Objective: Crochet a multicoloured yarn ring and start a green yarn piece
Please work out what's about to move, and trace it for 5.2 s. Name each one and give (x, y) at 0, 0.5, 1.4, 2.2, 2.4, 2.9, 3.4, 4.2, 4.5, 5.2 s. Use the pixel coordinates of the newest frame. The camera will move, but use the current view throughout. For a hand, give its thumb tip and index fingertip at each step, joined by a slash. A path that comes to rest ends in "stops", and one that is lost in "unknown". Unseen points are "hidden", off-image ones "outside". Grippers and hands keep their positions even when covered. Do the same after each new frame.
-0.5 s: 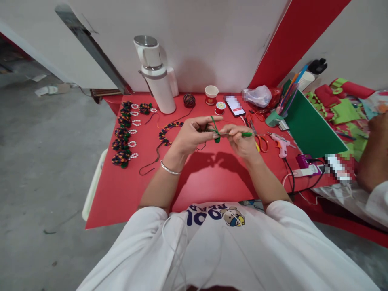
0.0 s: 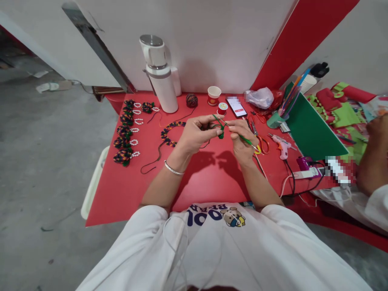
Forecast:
green-handled crochet hook: (242, 137) (246, 136) (245, 136) (246, 135) (246, 135) (245, 135) (233, 146) (246, 139) (250, 136) (247, 134)
left hand: (226, 134)/(225, 118) (222, 134)/(223, 119) (220, 133)/(223, 119) (220, 133)/(225, 120) (219, 132)/(224, 121) (218, 131)/(223, 123) (224, 128)/(222, 111) (221, 136)/(224, 121) (221, 137)/(225, 124) (226, 135)/(225, 121)
right hand: (230, 135)/(228, 129) (239, 138)/(231, 138) (236, 136)/(229, 136) (236, 135)/(229, 135) (236, 134)/(228, 135) (233, 133)/(227, 134) (220, 140)/(217, 134) (233, 143)/(227, 138) (240, 139)/(233, 138) (241, 132)/(233, 132)

